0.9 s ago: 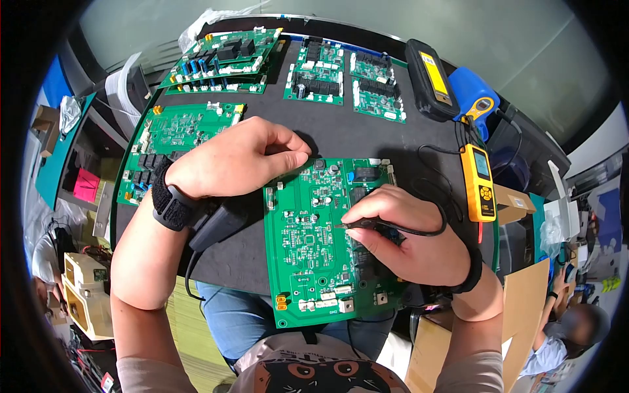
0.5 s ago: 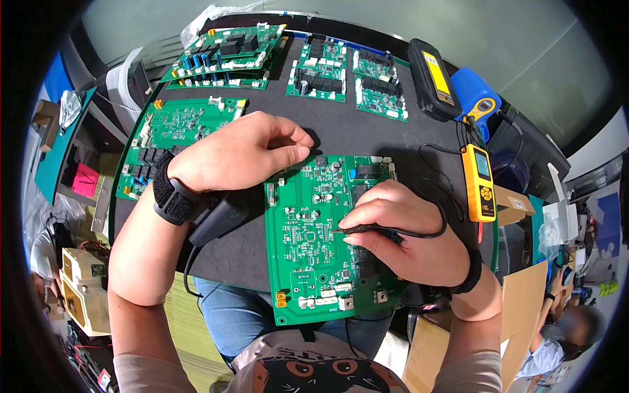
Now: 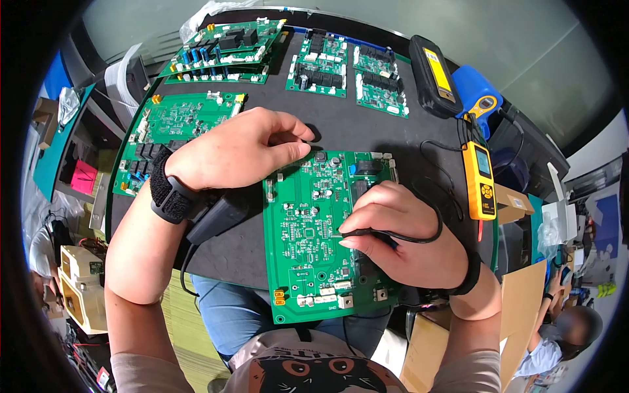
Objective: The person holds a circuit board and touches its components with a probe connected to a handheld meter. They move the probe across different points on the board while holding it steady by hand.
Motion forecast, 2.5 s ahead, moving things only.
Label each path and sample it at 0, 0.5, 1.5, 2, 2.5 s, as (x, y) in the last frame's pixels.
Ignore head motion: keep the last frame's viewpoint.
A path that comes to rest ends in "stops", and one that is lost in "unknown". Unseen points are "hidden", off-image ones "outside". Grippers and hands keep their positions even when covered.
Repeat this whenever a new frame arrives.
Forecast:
black test probe with cable: (361, 232) (359, 232) (354, 236) (352, 240) (352, 243)

